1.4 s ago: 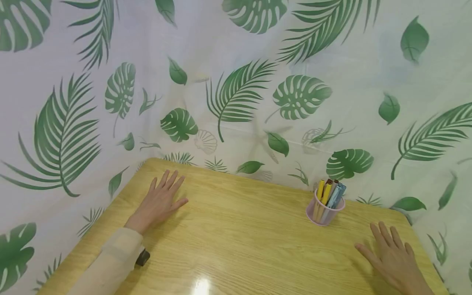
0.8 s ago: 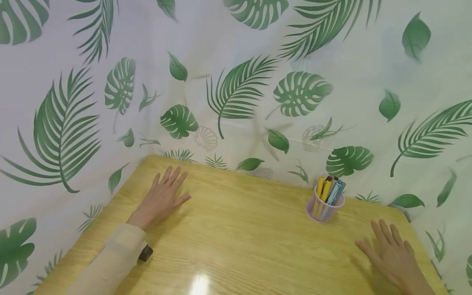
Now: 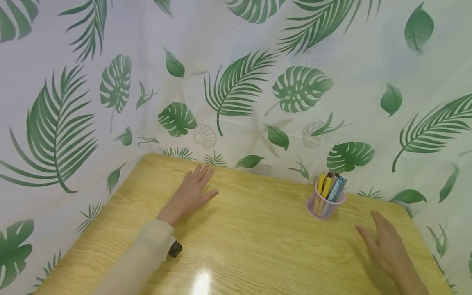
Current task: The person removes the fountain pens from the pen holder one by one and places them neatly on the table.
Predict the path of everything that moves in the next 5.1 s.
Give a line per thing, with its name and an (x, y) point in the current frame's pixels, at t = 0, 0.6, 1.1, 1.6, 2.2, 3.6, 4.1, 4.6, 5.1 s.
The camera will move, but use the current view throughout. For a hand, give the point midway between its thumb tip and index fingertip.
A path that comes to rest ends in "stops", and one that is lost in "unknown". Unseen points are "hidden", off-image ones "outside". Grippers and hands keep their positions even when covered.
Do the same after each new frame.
pink mesh pen holder: (324, 202) (324, 202) (324, 202) (324, 202) (318, 202) (283, 207) (271, 210) (258, 214) (246, 217)
left hand: (225, 177) (256, 182) (275, 184) (284, 184) (287, 185) (282, 185) (271, 188) (258, 190) (248, 193)
right hand: (363, 212) (357, 204) (350, 196) (346, 190) (335, 188) (298, 191) (286, 195) (273, 198) (262, 201)

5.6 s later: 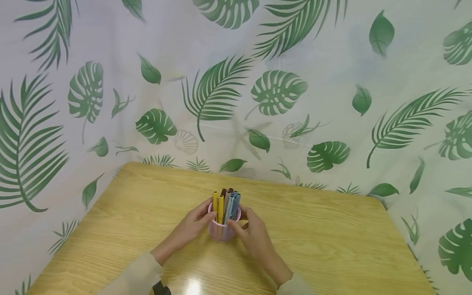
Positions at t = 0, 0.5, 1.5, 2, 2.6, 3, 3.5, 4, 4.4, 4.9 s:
blue fountain pen: (235, 209) (233, 210) (232, 209) (233, 208) (239, 203) (243, 202) (249, 200) (266, 198) (275, 201) (278, 209)
right hand: (239, 207) (238, 206) (239, 199) (244, 194) (250, 190) (254, 190) (263, 189) (278, 187) (287, 191) (288, 197)

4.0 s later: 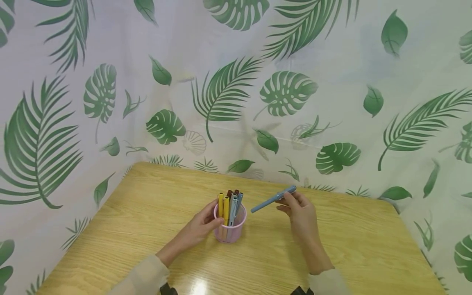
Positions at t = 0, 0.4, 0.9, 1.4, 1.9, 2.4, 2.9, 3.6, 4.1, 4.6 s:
blue fountain pen: (274, 199) (284, 203) (286, 210) (285, 219) (275, 231) (267, 238) (262, 238) (254, 236) stops
right hand: (286, 189) (295, 192) (297, 198) (295, 206) (285, 216) (277, 221) (272, 219) (264, 214) stops

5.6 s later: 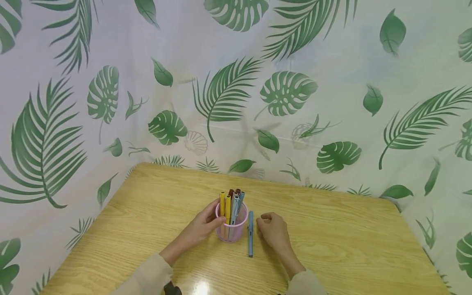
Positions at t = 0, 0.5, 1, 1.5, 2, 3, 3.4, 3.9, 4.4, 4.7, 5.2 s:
blue fountain pen: (240, 205) (240, 205) (240, 205) (240, 205) (239, 206) (243, 208) (248, 205) (253, 205) (258, 205) (260, 205) (265, 205)
right hand: (265, 212) (262, 203) (256, 197) (251, 194) (248, 194) (252, 195) (258, 195) (266, 196) (273, 197) (276, 197) (282, 197)

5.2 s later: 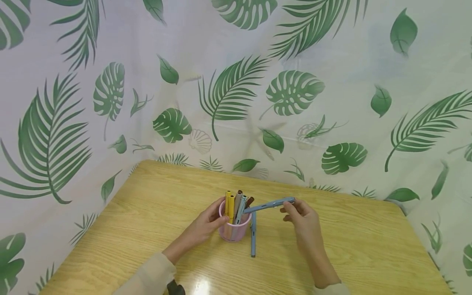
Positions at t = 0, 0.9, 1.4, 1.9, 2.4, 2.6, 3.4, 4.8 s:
blue fountain pen: (269, 205) (297, 217) (300, 221) (293, 227) (282, 232) (278, 234) (271, 232) (263, 233)
right hand: (287, 198) (307, 201) (308, 204) (303, 208) (291, 211) (288, 212) (280, 208) (273, 210)

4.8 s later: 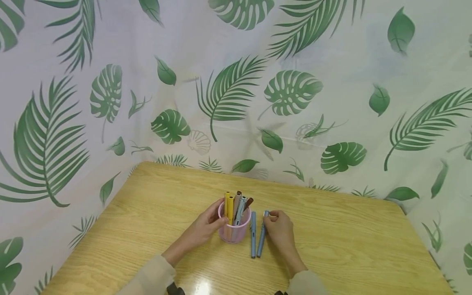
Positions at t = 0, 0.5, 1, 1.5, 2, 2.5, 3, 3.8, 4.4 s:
dark brown fountain pen: (246, 207) (246, 207) (246, 207) (246, 207) (246, 207) (245, 208) (245, 207) (250, 204) (256, 204)
right hand: (273, 210) (272, 211) (270, 205) (266, 199) (260, 198) (256, 197) (252, 197) (259, 191) (268, 191)

